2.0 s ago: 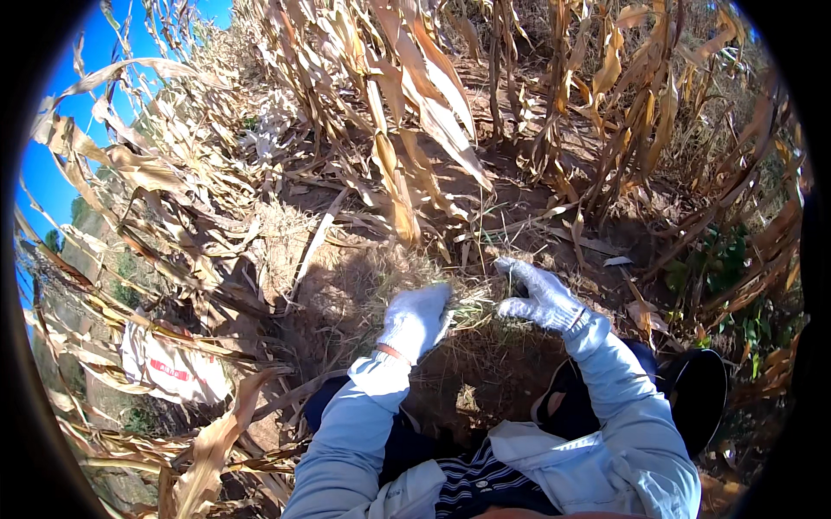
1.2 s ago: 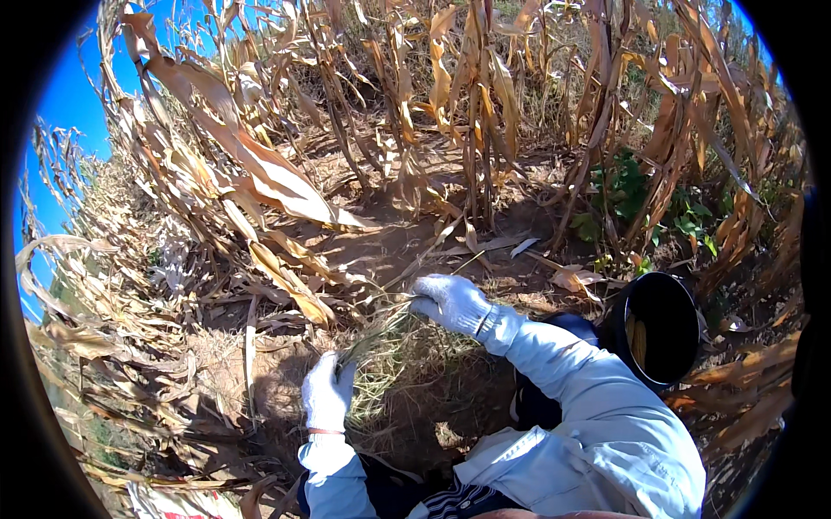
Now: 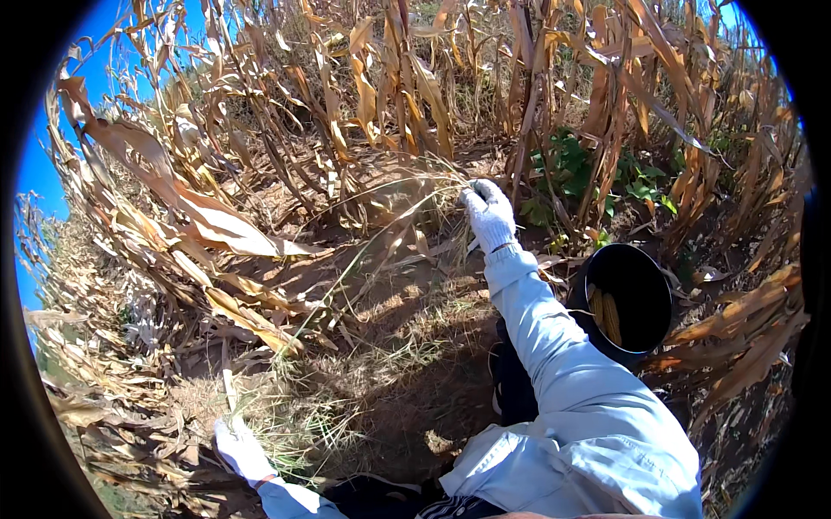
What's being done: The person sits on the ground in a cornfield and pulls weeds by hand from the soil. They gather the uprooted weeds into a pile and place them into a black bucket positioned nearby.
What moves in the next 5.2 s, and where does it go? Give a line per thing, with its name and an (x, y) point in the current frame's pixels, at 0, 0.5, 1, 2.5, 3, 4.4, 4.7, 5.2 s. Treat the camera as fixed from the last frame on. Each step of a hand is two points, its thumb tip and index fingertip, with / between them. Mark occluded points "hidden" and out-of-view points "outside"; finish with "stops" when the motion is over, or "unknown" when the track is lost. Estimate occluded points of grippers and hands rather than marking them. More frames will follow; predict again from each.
bunch of grassy weeds: (312, 350) (284, 427) (347, 395) (330, 383) (332, 391) (347, 312) (355, 295) (350, 346)
left hand: (233, 418)/(219, 417) (213, 424)/(201, 425) (337, 383)/(330, 378) (303, 362)/(315, 364) (261, 378)/(269, 372) (198, 442)/(197, 433) (220, 427)/(221, 417) (357, 395)/(314, 365)
right hand: (468, 192)/(472, 185) (432, 261)/(431, 250) (366, 393)/(337, 354) (357, 413)/(331, 378) (347, 377)/(346, 369) (373, 272)/(373, 258) (381, 260)/(382, 247) (354, 331)/(351, 326)

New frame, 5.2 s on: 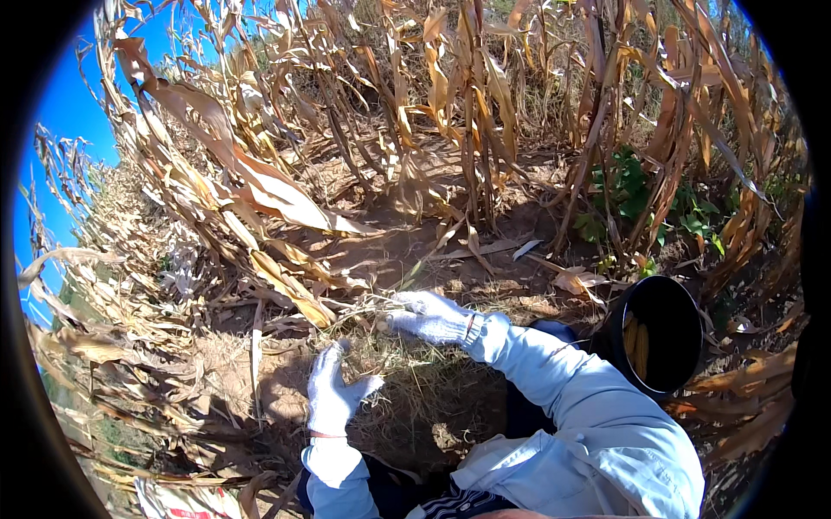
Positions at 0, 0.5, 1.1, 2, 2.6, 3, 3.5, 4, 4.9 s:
bunch of grassy weeds: (383, 331) (388, 312) (401, 306) (381, 331) (337, 378) (363, 368) (388, 362) (375, 362) (341, 331)
left hand: (380, 379)/(344, 343) (388, 347)/(388, 336) (368, 357)/(363, 351) (299, 366)/(300, 364) (267, 368)/(268, 372) (300, 361)/(301, 356) (335, 352)/(343, 345) (271, 356)/(284, 351) (196, 407)/(204, 403)
right hand: (390, 317)/(388, 311) (396, 287)/(391, 298) (436, 243)/(432, 243) (537, 193)/(530, 193) (554, 182)/(544, 182) (411, 354)/(391, 325) (393, 386)/(370, 341) (385, 361)/(382, 355) (458, 236)/(456, 228)

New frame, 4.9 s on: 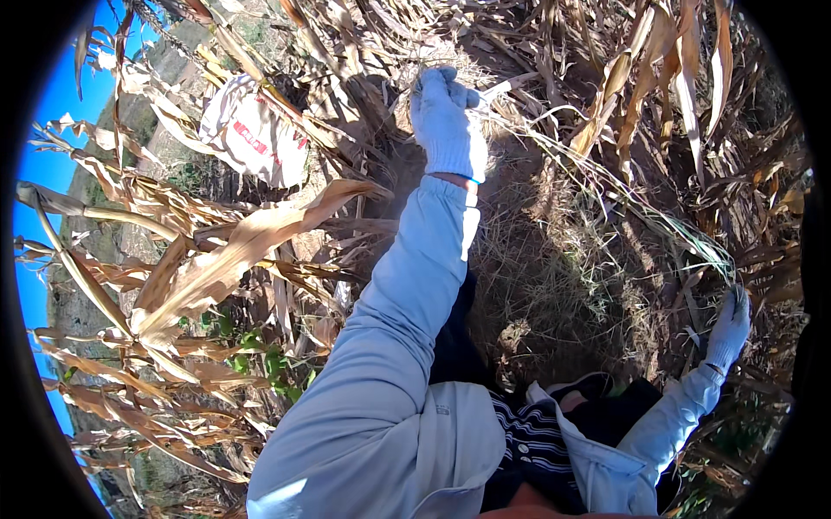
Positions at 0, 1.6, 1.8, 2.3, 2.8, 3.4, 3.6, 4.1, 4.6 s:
bunch of grassy weeds: (597, 188) (583, 272) stops
left hand: (433, 69)/(449, 76) (519, 168)/(509, 165) (488, 190)/(487, 181) (486, 289)/(480, 263) (498, 254)/(499, 244) (488, 286)/(492, 279) (535, 315)/(531, 305) (564, 272)/(548, 274) (624, 317)/(608, 317)
right hand: (732, 294)/(734, 286) (718, 378)/(724, 369) (696, 415)/(706, 409) (671, 397)/(677, 390) (656, 395)/(659, 387) (655, 404)/(647, 403) (617, 446)/(614, 439) (592, 501)/(587, 484) outside

